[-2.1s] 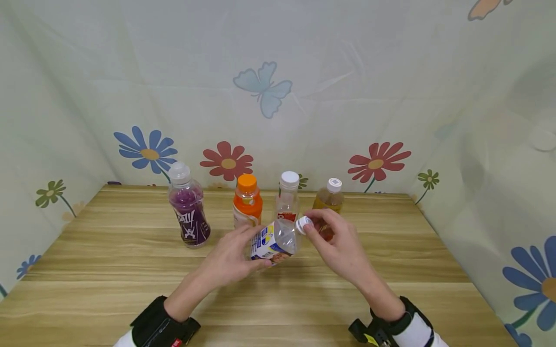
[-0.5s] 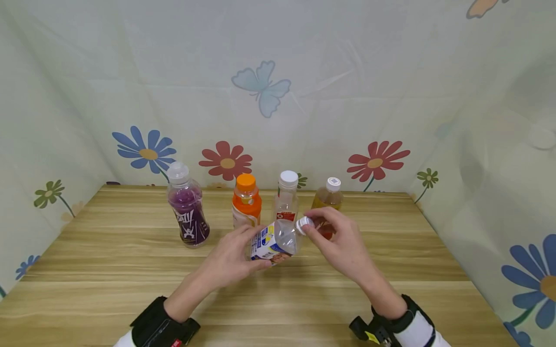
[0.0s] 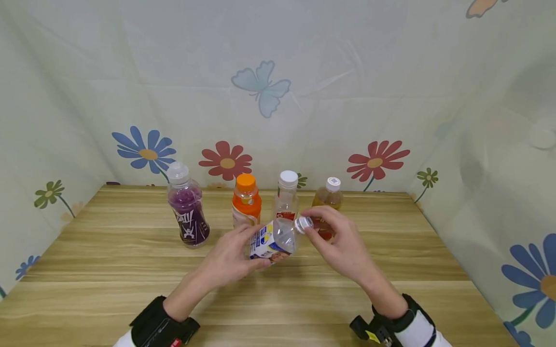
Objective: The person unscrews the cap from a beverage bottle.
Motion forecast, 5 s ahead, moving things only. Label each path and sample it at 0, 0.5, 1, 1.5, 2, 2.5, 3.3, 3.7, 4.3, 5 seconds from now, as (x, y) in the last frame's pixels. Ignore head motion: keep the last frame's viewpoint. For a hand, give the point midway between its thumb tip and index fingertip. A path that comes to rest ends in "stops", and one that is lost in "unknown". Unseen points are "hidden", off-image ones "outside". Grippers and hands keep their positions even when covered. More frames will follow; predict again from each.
clear water bottle with blue and white label: (271, 240) (268, 237) (266, 238) (265, 236) (267, 236) (267, 237) (276, 239) (290, 236) (318, 234) (353, 225)
small white bottle cap: (304, 225) (311, 216) (304, 231) (295, 252) (292, 257) stops
left hand: (272, 242) (269, 238) (269, 238) (268, 238) (269, 238) (270, 238) (277, 241) (277, 239) (247, 207) (194, 182)
right hand: (305, 222) (312, 216) (304, 230) (294, 250) (295, 253) (296, 255) (290, 234) (300, 231) (327, 221) (360, 211)

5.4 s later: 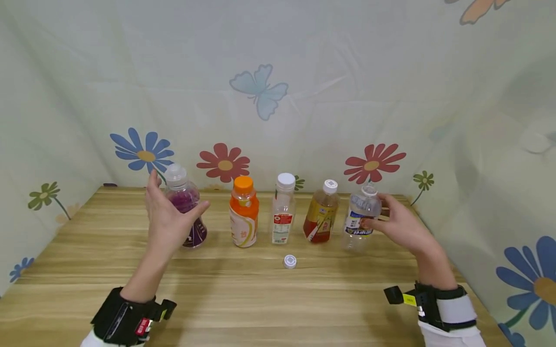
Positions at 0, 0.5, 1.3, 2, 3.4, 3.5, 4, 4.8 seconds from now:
purple-labelled drink bottle: (187, 211) (187, 212) (190, 212) (204, 215) (233, 260) (233, 260) (247, 254) (250, 253)
large translucent bottle cap: (175, 174) (175, 174) (187, 172) (229, 190) (288, 245) (289, 245) (302, 236) (308, 239)
left hand: (189, 187) (192, 190) (200, 191) (224, 207) (273, 253) stops
right hand: (368, 206) (368, 202) (382, 189) (350, 200) (290, 239) (289, 241) (299, 234) (302, 234)

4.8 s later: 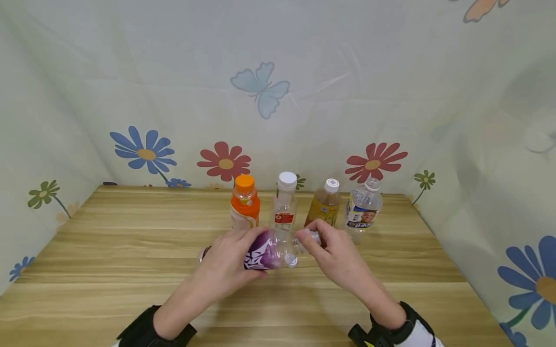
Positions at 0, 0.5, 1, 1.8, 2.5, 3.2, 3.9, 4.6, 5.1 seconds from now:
right hand: (304, 234) (304, 231) (302, 227) (304, 228) (304, 229) (304, 222) (304, 228) (305, 229) (308, 224)

